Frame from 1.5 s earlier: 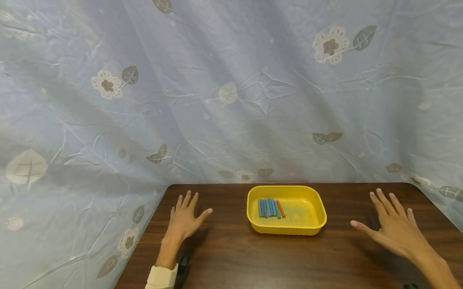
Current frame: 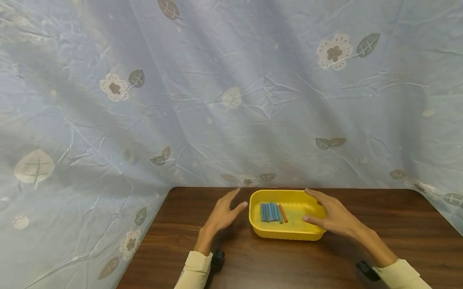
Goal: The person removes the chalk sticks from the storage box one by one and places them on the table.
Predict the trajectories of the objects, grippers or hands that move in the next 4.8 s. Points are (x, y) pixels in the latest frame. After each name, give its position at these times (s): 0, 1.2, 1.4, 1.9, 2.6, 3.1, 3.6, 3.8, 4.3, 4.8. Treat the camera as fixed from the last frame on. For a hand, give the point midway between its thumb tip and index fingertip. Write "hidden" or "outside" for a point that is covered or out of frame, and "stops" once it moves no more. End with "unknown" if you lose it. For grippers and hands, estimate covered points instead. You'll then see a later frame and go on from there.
red-orange chalk stick: (283, 213) (283, 213) (283, 213) (283, 213) (283, 213) (282, 214) (281, 211) (279, 208) (274, 207) (268, 215)
left hand: (242, 194) (251, 199) stops
right hand: (303, 203) (289, 206) (286, 204) (281, 207) (281, 211) (281, 213) (279, 209) (277, 206) (273, 205) (266, 212)

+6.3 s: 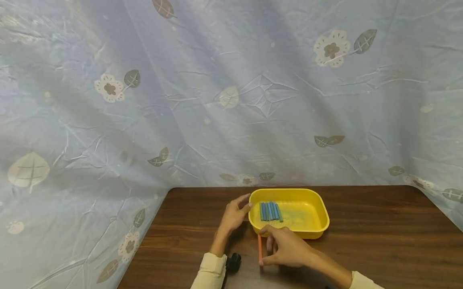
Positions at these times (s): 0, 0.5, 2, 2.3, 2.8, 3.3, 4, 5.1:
red-orange chalk stick: (260, 250) (261, 253) (262, 262) stops
right hand: (258, 246) (258, 251) (260, 260) (260, 259) (258, 250) (261, 232) (271, 214) (277, 210)

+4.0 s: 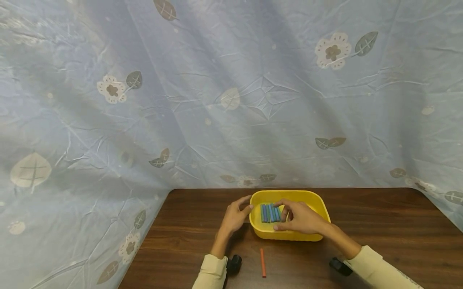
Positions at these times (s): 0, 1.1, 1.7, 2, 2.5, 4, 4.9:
green chalk stick: (280, 214) (280, 214) (280, 214) (280, 214) (280, 214) (268, 223) (267, 240)
right hand: (272, 216) (278, 212) (278, 213) (278, 213) (277, 213) (265, 219) (263, 237)

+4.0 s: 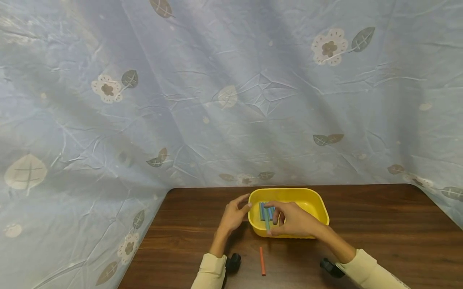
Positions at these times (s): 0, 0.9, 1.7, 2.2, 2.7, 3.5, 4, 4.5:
green chalk stick: (267, 222) (266, 238) (267, 262) stops
right hand: (264, 218) (262, 236) (264, 259) (263, 260) (263, 261) (263, 258) (262, 243) (266, 222)

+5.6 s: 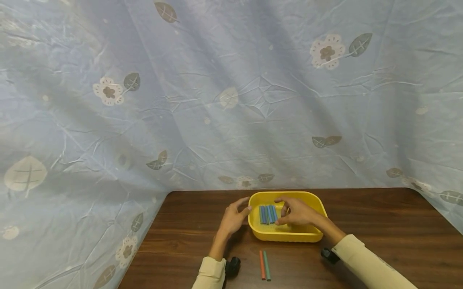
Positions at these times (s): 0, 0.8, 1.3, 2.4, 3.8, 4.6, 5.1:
blue chalk stick: (275, 214) (275, 214) (275, 213) (276, 209) (268, 234) (270, 262) (271, 266)
right hand: (274, 211) (273, 212) (273, 213) (274, 209) (265, 231) (267, 261) (269, 266)

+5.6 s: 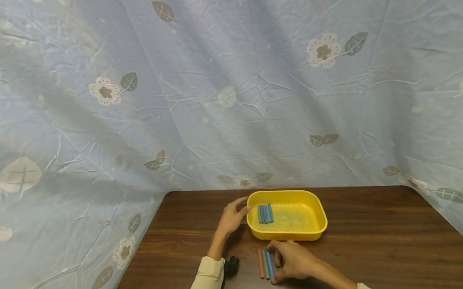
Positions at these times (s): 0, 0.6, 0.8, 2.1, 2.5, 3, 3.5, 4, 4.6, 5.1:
blue chalk stick: (271, 213) (271, 213) (271, 213) (271, 213) (271, 213) (271, 213) (271, 213) (271, 217) (269, 219) (265, 232)
right hand: (268, 265) (267, 260) (265, 254) (267, 216) (269, 212) (267, 214) (267, 216) (268, 217) (266, 216) (261, 230)

